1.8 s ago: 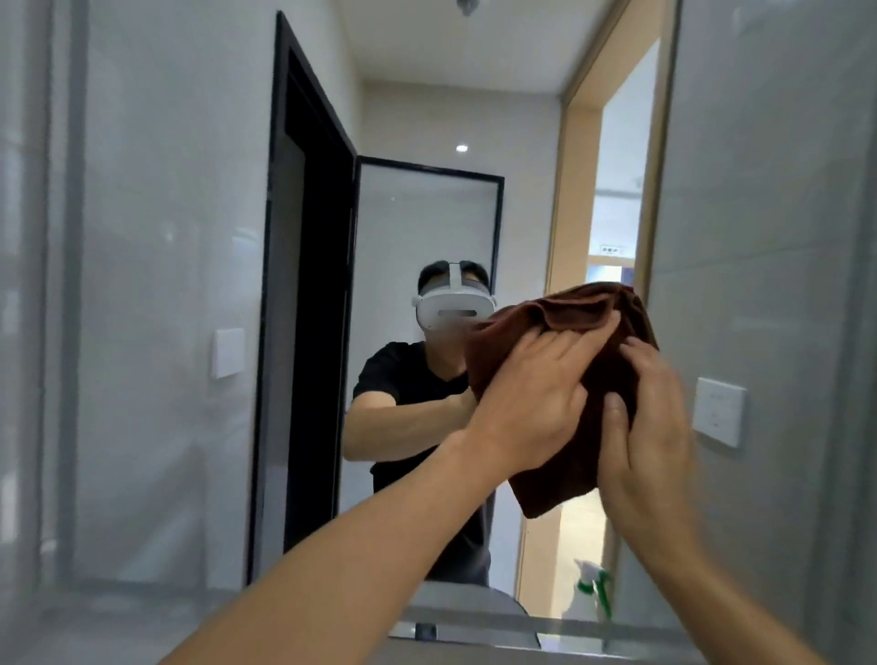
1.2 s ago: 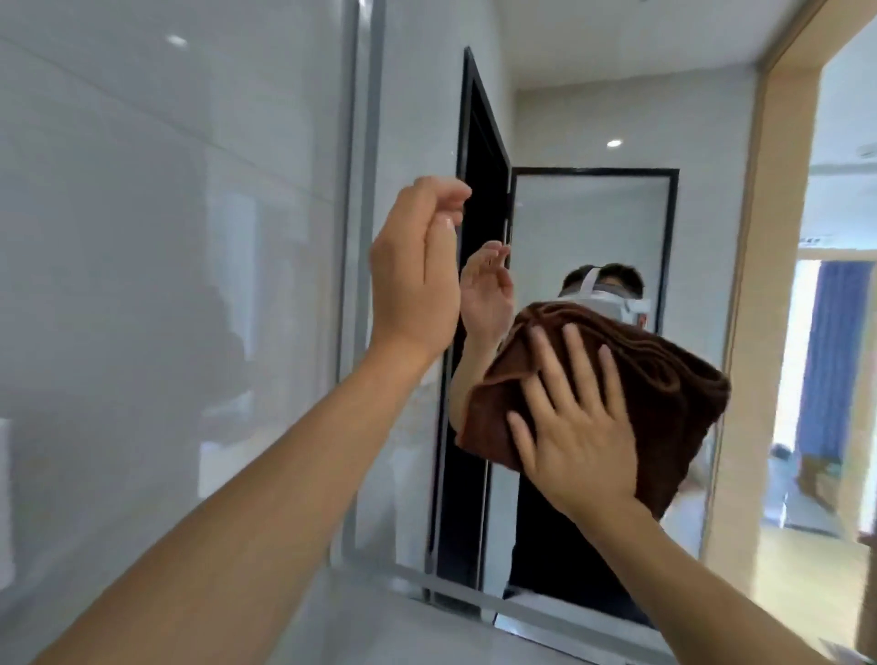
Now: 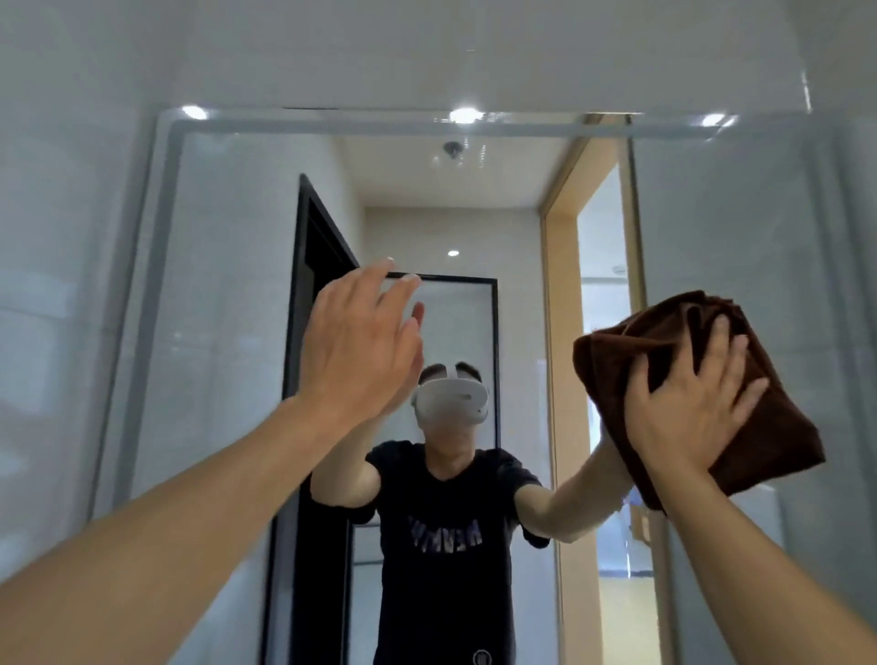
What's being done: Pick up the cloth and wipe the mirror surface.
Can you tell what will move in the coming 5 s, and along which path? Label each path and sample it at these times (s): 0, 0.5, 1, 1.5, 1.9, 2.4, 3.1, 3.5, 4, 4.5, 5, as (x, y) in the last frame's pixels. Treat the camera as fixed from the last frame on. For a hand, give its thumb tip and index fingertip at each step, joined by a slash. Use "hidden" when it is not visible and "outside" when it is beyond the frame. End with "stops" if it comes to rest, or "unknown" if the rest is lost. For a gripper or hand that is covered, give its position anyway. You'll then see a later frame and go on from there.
brown cloth: (696, 395) (227, 369) (531, 247) (663, 225) (287, 197) (323, 155) (233, 357) (532, 204) (625, 224) (290, 353) (686, 335)
left hand: (405, 318)/(406, 283) (110, 309)/(120, 252) (430, 210)/(435, 171) (295, 208)/(286, 188) (116, 179)/(126, 160) (47, 184)/(74, 175) (62, 308)/(75, 305) (193, 330)/(192, 325) (337, 287)/(329, 283) (155, 316)/(160, 312) (380, 337)/(383, 314)
right hand: (642, 359)/(683, 327) (158, 401)/(154, 337) (488, 234)/(516, 190) (610, 191)/(647, 160) (215, 207)/(218, 157) (250, 136)/(272, 96) (165, 388)/(163, 327) (486, 192)/(502, 147) (562, 204)/(583, 169) (229, 373)/(229, 313) (635, 314)/(664, 275)

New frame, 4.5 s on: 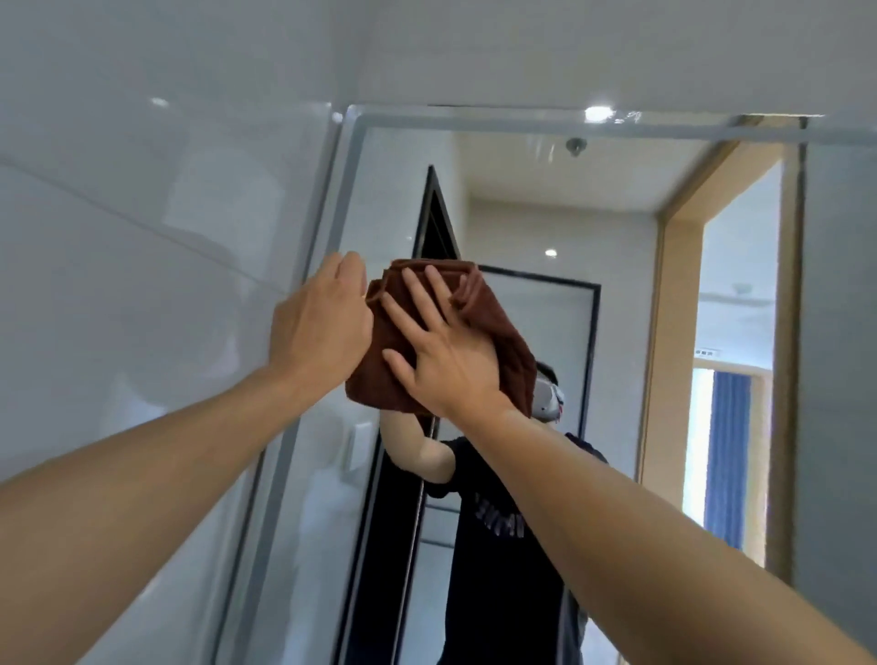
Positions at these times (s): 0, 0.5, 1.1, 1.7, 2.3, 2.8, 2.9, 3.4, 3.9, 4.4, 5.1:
brown cloth: (441, 340) outside (678, 409) (528, 479) (705, 626) (512, 585) (511, 588) (510, 593) (409, 605) outside outside
left hand: (349, 293)/(355, 291) (544, 338)/(546, 316) (482, 399)/(485, 367) (486, 444)/(481, 434) (587, 566)/(593, 548) (406, 622)/(386, 589) (428, 621)/(400, 598) (412, 596)/(408, 593) (456, 478)/(471, 467) outside/(513, 609) outside
right hand: (389, 351)/(393, 297) (832, 350)/(875, 310) (609, 402)/(631, 348) (473, 480)/(475, 418) (625, 605)/(639, 548) (482, 562)/(490, 502) (486, 563)/(490, 503) (490, 562)/(492, 495) (465, 536)/(521, 441) outside/(528, 621) outside

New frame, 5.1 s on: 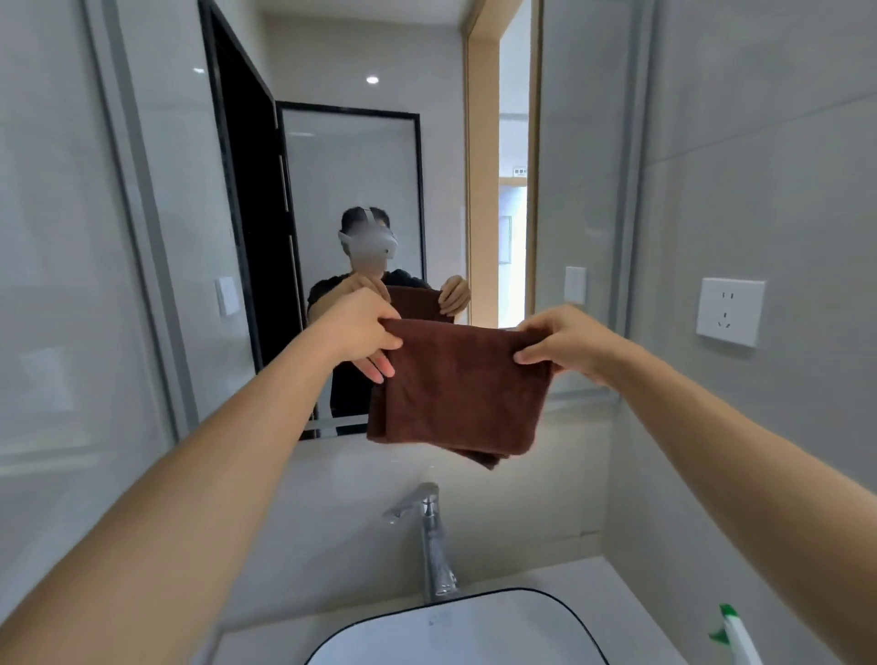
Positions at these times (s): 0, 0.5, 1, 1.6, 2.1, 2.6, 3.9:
brown cloth: (459, 388) (469, 399) (374, 526) (313, 620) (297, 652) (289, 644) outside
left hand: (396, 347)/(402, 339) (380, 356)/(386, 343) (275, 454)/(282, 443) (227, 548)/(233, 510) (221, 551)/(231, 535) (249, 510)/(260, 508) outside/(200, 652)
right hand: (520, 360)/(510, 353) (509, 352)/(507, 343) (433, 455)/(431, 442) (393, 524)/(390, 514) (402, 550)/(389, 542) (416, 555)/(410, 548) outside

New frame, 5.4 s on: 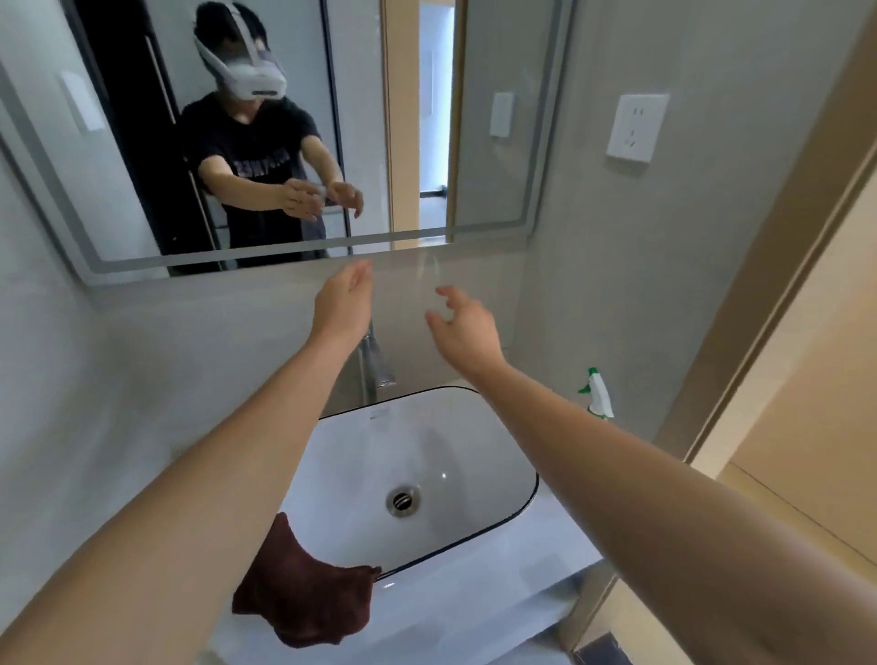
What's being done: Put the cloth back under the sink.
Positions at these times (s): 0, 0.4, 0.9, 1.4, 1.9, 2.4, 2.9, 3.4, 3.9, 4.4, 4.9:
white spray bottle with green trigger: (598, 406) (598, 406) (598, 406) (595, 399) (483, 210) (291, 122) (247, 93) (286, 68) (309, 93) (316, 103) (311, 104)
left hand: (368, 271)/(373, 268) (520, 286)/(525, 301) (564, 379)/(565, 409) (562, 382)/(576, 425) (437, 190)/(455, 239) (203, 80)/(262, 131) outside outside outside outside outside
right hand: (431, 313)/(438, 293) (577, 319)/(583, 303) (635, 435)/(632, 415) (566, 436)/(604, 418) (452, 233)/(485, 208) (271, 125)/(284, 88) (239, 103)/(213, 53) (279, 65)/(249, 23) (301, 95)/(272, 33) (303, 104)/(279, 42) (300, 108)/(276, 48)

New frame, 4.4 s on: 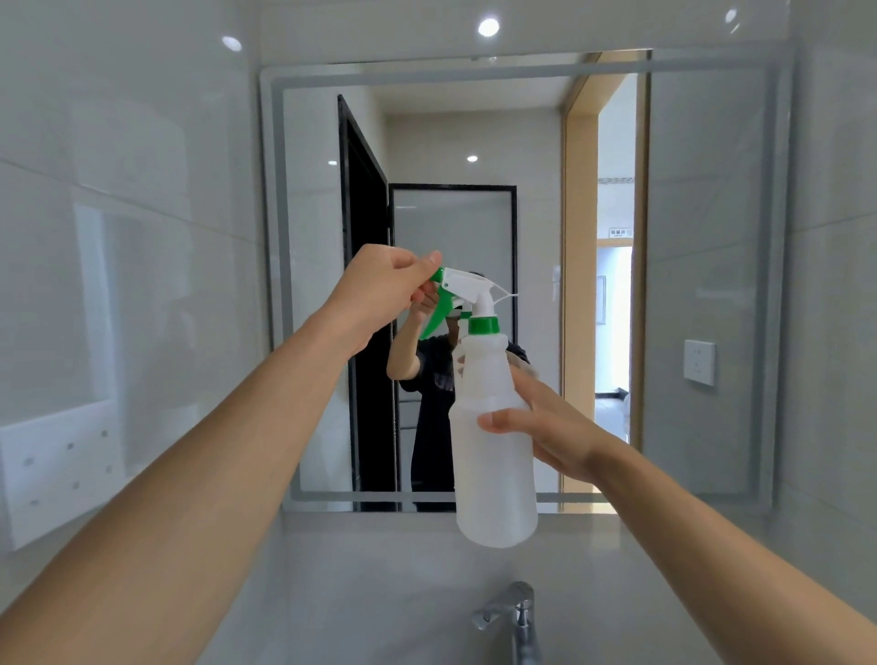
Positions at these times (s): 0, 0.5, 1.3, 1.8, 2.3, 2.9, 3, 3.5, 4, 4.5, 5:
white spray bottle with green trigger: (491, 413) (485, 412) (474, 408) (440, 455) (409, 577) hidden hidden hidden hidden outside outside
left hand: (435, 251)/(435, 289) (433, 275)/(434, 282) (436, 436)/(457, 424) (475, 511)/(423, 471) (447, 637)/(358, 591) outside unknown
right hand: (478, 423)/(465, 368) (474, 423)/(463, 368) (459, 416)/(457, 370) (420, 476)/(420, 426) (379, 623)/(362, 517) unknown

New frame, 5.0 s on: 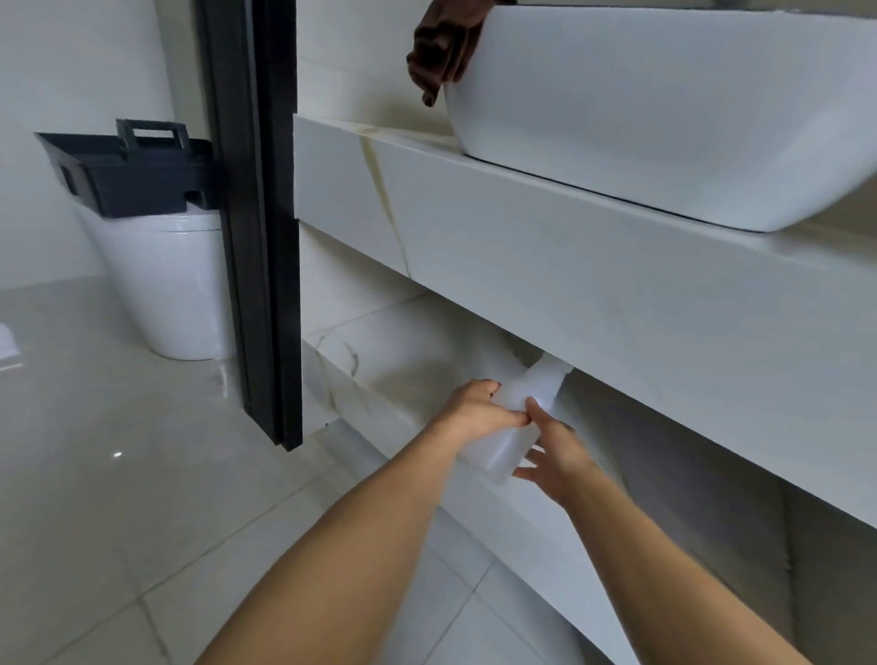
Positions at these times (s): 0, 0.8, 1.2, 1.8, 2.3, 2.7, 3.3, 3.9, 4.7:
brown cloth: (444, 41) (444, 41) (444, 41) (444, 41) (444, 41) (444, 41) (444, 41) (467, 66) (488, 64)
white spray bottle with green trigger: (518, 414) (562, 421) (562, 416) (557, 418) (569, 401) (569, 401) hidden hidden hidden
left hand: (538, 414)/(502, 406) (561, 448)/(549, 415) (558, 438)/(555, 396) (522, 433)/(538, 411) (432, 363)/(443, 350) (267, 171)/(291, 164) outside (460, 28)/(483, 14) (483, 34)/(522, 67)
right hand: (522, 399)/(518, 416) (558, 431)/(574, 415) (563, 432)/(582, 410) (569, 443)/(590, 416) (528, 418)/(533, 402) (333, 193)/(335, 161) outside (506, 88)/(515, 86) (525, 51)/(522, 41)

